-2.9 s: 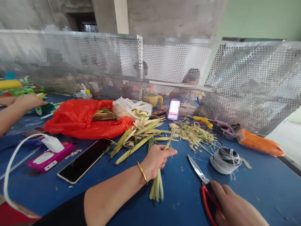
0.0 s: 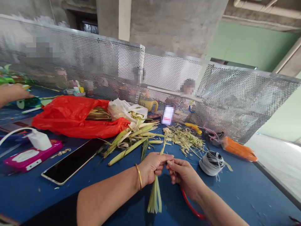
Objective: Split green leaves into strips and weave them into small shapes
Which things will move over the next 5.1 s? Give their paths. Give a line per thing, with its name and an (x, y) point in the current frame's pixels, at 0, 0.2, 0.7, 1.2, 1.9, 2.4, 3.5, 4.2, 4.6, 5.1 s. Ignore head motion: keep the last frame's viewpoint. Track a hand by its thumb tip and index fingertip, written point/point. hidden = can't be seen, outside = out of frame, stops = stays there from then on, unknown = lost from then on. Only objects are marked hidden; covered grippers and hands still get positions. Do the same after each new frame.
bundle of green leaf strips: (157, 173) (158, 171) (166, 177) (194, 148) (176, 150) (177, 157) (168, 166) (167, 166) (168, 166) (173, 171)
left hand: (178, 156)/(169, 162) (169, 143)/(172, 156) (171, 153)/(177, 156) (174, 154)/(175, 156) (176, 161)/(179, 167) (178, 160)/(182, 168) (176, 158)/(176, 161) (172, 155)/(173, 156) (175, 158)/(175, 158) (178, 176)/(184, 177)
right hand: (167, 162)/(168, 169) (181, 148)/(178, 150) (173, 176)/(163, 170) (187, 153)/(184, 155) (186, 151)/(186, 158) (184, 156)/(183, 159) (180, 159)/(179, 164) (176, 166)/(176, 173) (186, 156)/(180, 154) (176, 166)/(170, 166)

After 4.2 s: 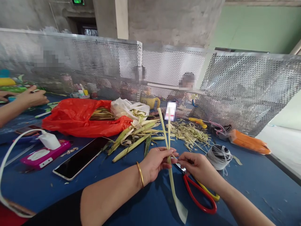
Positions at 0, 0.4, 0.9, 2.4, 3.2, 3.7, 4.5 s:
bundle of green leaf strips: (170, 161) (171, 161) (175, 166) (180, 171) (169, 159) (174, 163) (177, 157)
left hand: (174, 150)/(176, 151) (177, 153)/(178, 153) (181, 170)/(187, 171) (188, 167)/(188, 178) (170, 146)/(173, 148) (174, 150)/(177, 155) (175, 151)/(178, 157)
right hand: (178, 160)/(179, 168) (189, 150)/(182, 148) (178, 161)/(172, 160) (181, 158)/(183, 165) (174, 170)/(172, 175) (178, 170)/(171, 173) (185, 150)/(182, 158)

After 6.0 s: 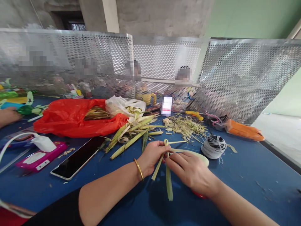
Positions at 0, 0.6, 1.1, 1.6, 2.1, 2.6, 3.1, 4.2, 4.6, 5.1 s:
bundle of green leaf strips: (167, 153) (178, 153) (179, 153) (173, 149) (173, 150) (173, 151) (174, 152) (183, 166) (178, 167) (173, 157)
left hand: (173, 147)/(169, 147) (178, 152)/(179, 153) (180, 155)/(177, 153) (173, 144)/(170, 146) (174, 145)/(172, 148) (173, 145)/(172, 147) (173, 147)/(175, 150) (188, 169)/(187, 171) (190, 170)/(182, 178) (180, 150)/(178, 157)
right hand: (170, 166)/(165, 164) (181, 141)/(181, 150) (178, 149)/(179, 156) (180, 150)/(172, 148) (185, 140)/(187, 155) (183, 154)/(189, 167) (180, 152)/(184, 165) (189, 133)/(191, 138) (183, 139)/(184, 142) (182, 138)/(180, 141)

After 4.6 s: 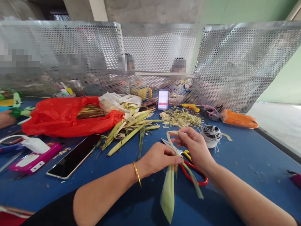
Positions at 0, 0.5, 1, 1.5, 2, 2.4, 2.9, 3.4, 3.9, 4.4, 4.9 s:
bundle of green leaf strips: (174, 158) (169, 149) (170, 144) (169, 139) (167, 140) (166, 140) (166, 138) (165, 139) (167, 141) (167, 142) (169, 144)
left hand: (186, 160)/(179, 169) (176, 142)/(174, 149) (174, 140)/(171, 145) (175, 144)/(175, 142) (174, 142)/(173, 142) (172, 141)/(171, 140) (170, 135)/(168, 139) (167, 133)/(166, 137) (169, 135)/(168, 142) (172, 138)/(173, 144) (171, 139)/(171, 146)
right hand: (178, 131)/(180, 134) (178, 130)/(176, 134) (178, 138)/(178, 144) (167, 154)/(167, 157) (167, 163)/(166, 167) (165, 166)/(162, 167) (173, 142)/(176, 148) (176, 138)/(176, 144) (176, 138)/(178, 145) (178, 137)/(179, 143) (182, 133)/(182, 139)

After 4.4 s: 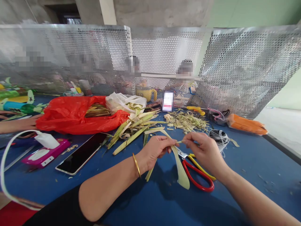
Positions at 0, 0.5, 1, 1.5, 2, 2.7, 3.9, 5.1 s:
bundle of green leaf strips: (173, 144) (175, 146) (178, 151) (181, 155) (173, 142) (171, 140) (174, 146) (177, 151)
left hand: (178, 141)/(178, 147) (177, 142)/(176, 148) (181, 146)/(182, 153) (187, 154)/(183, 163) (180, 143)/(179, 141) (172, 138)/(175, 135) (175, 139)/(174, 139) (181, 150)/(180, 156)
right hand: (184, 140)/(185, 146) (188, 136)/(188, 142) (184, 138)/(180, 141) (180, 142)/(180, 147) (173, 161)/(172, 165) (179, 152)/(176, 149) (174, 150)/(183, 160) (182, 144)/(179, 148)

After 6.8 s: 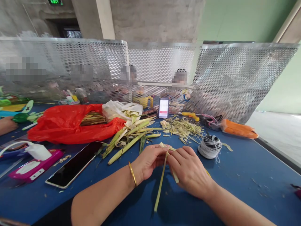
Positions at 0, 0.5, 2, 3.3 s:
right hand: (171, 163)/(169, 164) (163, 175)/(161, 175) (177, 149)/(177, 153) (175, 152)/(174, 157)

